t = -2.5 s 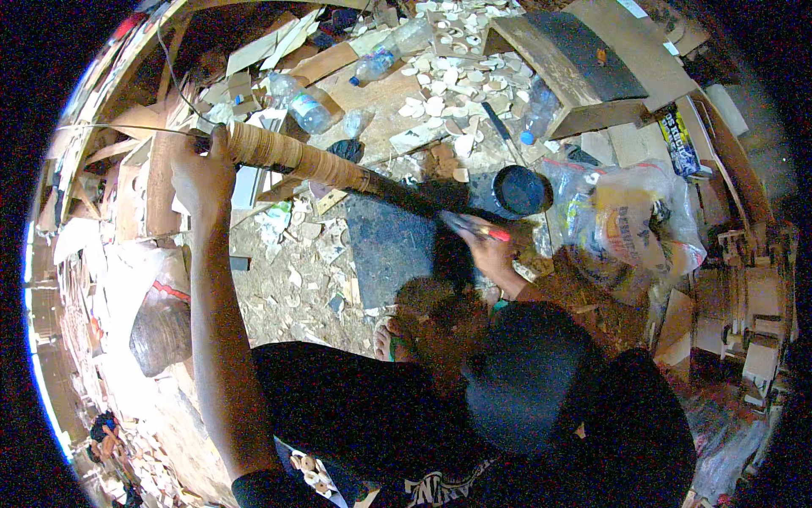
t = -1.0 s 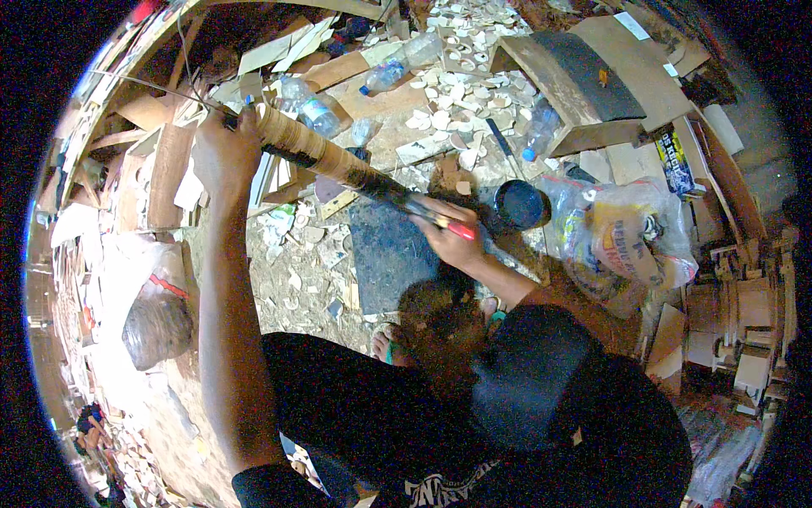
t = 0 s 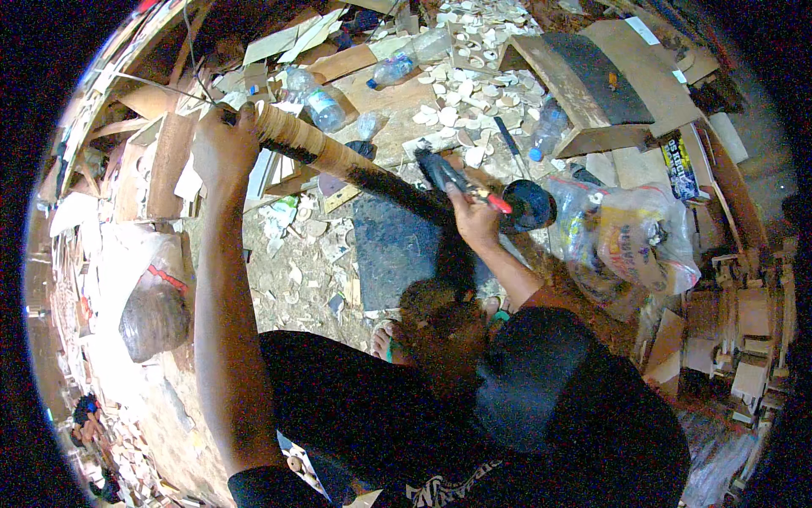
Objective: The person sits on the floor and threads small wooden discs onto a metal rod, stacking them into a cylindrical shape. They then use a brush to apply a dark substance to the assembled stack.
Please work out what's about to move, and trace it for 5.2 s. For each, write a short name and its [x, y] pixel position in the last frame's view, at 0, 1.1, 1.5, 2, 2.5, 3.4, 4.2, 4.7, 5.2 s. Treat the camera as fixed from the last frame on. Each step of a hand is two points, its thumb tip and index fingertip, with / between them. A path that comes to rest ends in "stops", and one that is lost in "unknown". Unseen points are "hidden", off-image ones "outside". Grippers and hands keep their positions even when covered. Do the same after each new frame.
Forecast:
stack of wooden discs on a metal rod: [334, 157] [345, 158] [354, 152] [352, 146] [353, 152] [349, 157] [353, 166] [340, 163] [336, 164]
paintbrush with red-tipped handle: [462, 183] [436, 215] [462, 175] [457, 189] [458, 194] [452, 207] [473, 170] [434, 172] [456, 200]
left hand: [249, 108]/[236, 121] [274, 99]/[262, 104] [275, 97]/[266, 103] [274, 100]/[267, 104] [271, 104]/[262, 108] [273, 105]/[263, 112] [268, 110]/[259, 119] [260, 85]/[251, 92] [243, 100]/[224, 113]
right hand: [446, 189]/[449, 188] [425, 220]/[433, 202] [451, 179]/[458, 170] [446, 195]/[453, 184] [451, 198]/[456, 188] [448, 217]/[454, 205] [458, 173]/[464, 163] [425, 181]/[433, 168] [445, 200]/[456, 198]

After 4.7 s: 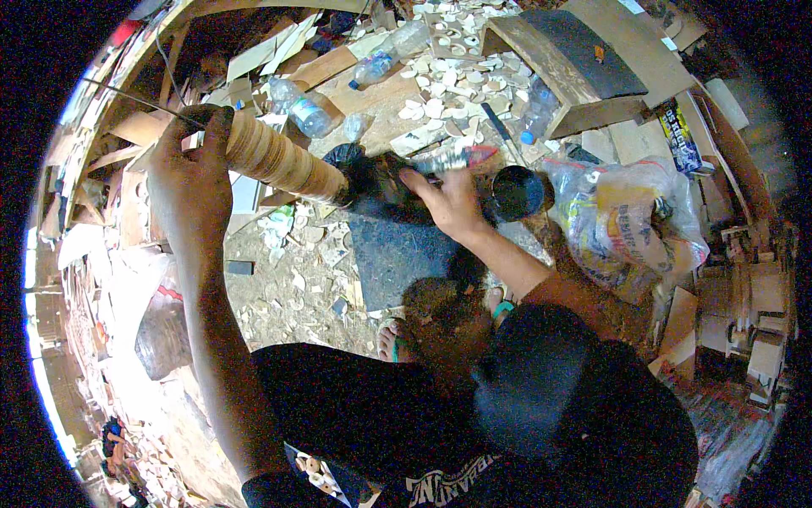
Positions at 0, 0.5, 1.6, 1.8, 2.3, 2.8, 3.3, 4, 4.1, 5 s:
stack of wooden discs on a metal rod: [312, 177] [309, 177] [310, 176] [309, 172] [294, 163] [294, 179] [297, 177] [311, 173] [311, 173] [300, 174]
paintbrush with red-tipped handle: [416, 169] [445, 193] [463, 217] [442, 194] [464, 211] [459, 213] [464, 225] [537, 173] [539, 177] [538, 183]
left hand: [222, 115]/[217, 122] [210, 131]/[197, 145] [210, 121]/[209, 125] [219, 115]/[214, 124] [214, 114]/[209, 125] [205, 129]/[200, 145] [196, 138]/[191, 152] [196, 136]/[193, 145] [195, 137]/[192, 146] [195, 144]/[195, 151]
right hand: [407, 180]/[415, 165] [433, 195]/[446, 191] [450, 215]/[464, 211] [428, 193]/[443, 186] [448, 207]/[454, 203] [450, 213]/[455, 212] [454, 230]/[461, 223] [525, 179]/[544, 186] [524, 182]/[545, 190] [526, 191]/[543, 196]

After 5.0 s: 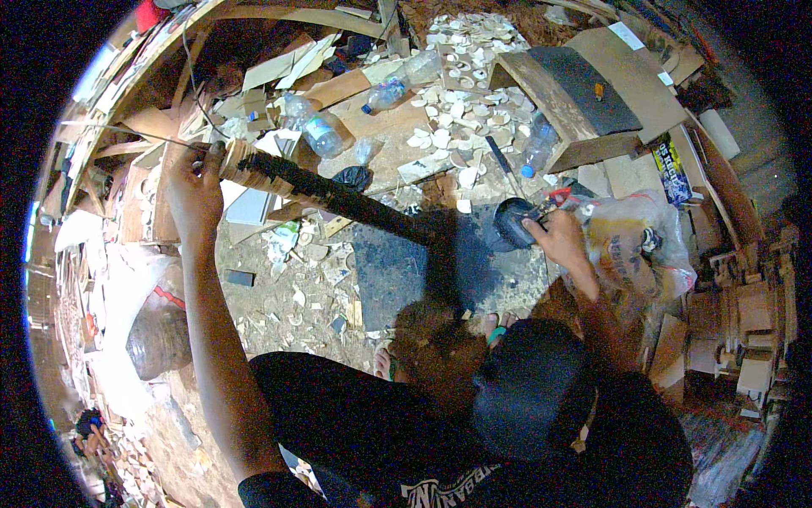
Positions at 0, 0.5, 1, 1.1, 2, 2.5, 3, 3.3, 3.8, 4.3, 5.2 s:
stack of wooden discs on a metal rod: [317, 190] [306, 205] [308, 207] [312, 204] [308, 202] [305, 201] [304, 196] [325, 188] [353, 189] [365, 166] [347, 162]
paintbrush with red-tipped handle: [537, 215] [454, 239] [454, 229] [434, 223] [444, 220] [436, 218] [431, 224] [442, 229] [543, 203] [559, 205] [412, 117]
left hand: [220, 146]/[217, 153] [202, 170]/[204, 178] [206, 169]/[202, 181] [211, 161]/[202, 176] [225, 157]/[214, 178] [228, 141]/[218, 171] [234, 136]/[223, 170] [227, 150]/[231, 148] [258, 133]/[254, 132] [294, 104]/[281, 111] [266, 101]/[263, 104]
right hand: [525, 222]/[541, 227] [447, 238]/[453, 231] [444, 232]/[450, 224] [427, 230]/[431, 221] [427, 221]/[436, 218] [418, 220]/[426, 212] [413, 232]/[419, 217] [428, 238]/[432, 226] [532, 207]/[547, 215] [554, 198]/[556, 206] [406, 139]/[402, 134]

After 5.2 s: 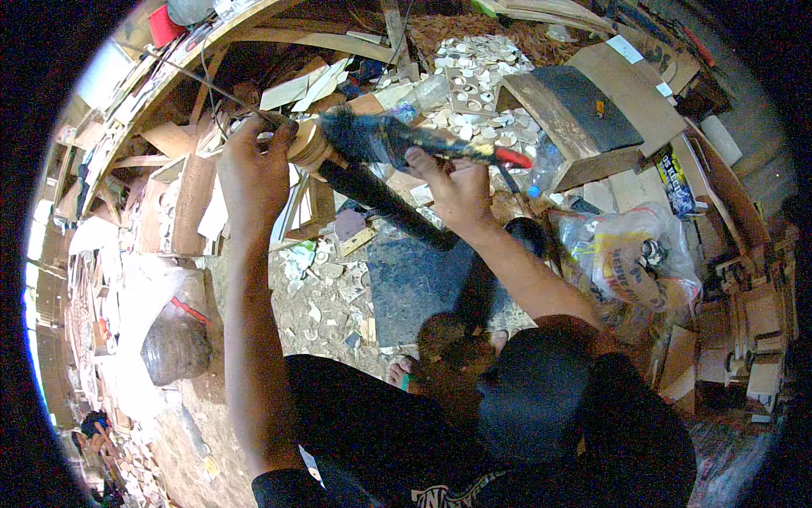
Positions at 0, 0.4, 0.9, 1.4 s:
stack of wooden discs on a metal rod: [363, 185] [351, 199] stops
paintbrush with red-tipped handle: [421, 144] [436, 198] [440, 212] [429, 213]
left hand: [288, 127]/[285, 130] [278, 147]/[286, 139] [291, 144]/[286, 142] [283, 151]/[288, 140]
right hand: [416, 164]/[412, 159] [421, 217]/[426, 203] [425, 225]/[436, 223] [409, 230]/[413, 216]

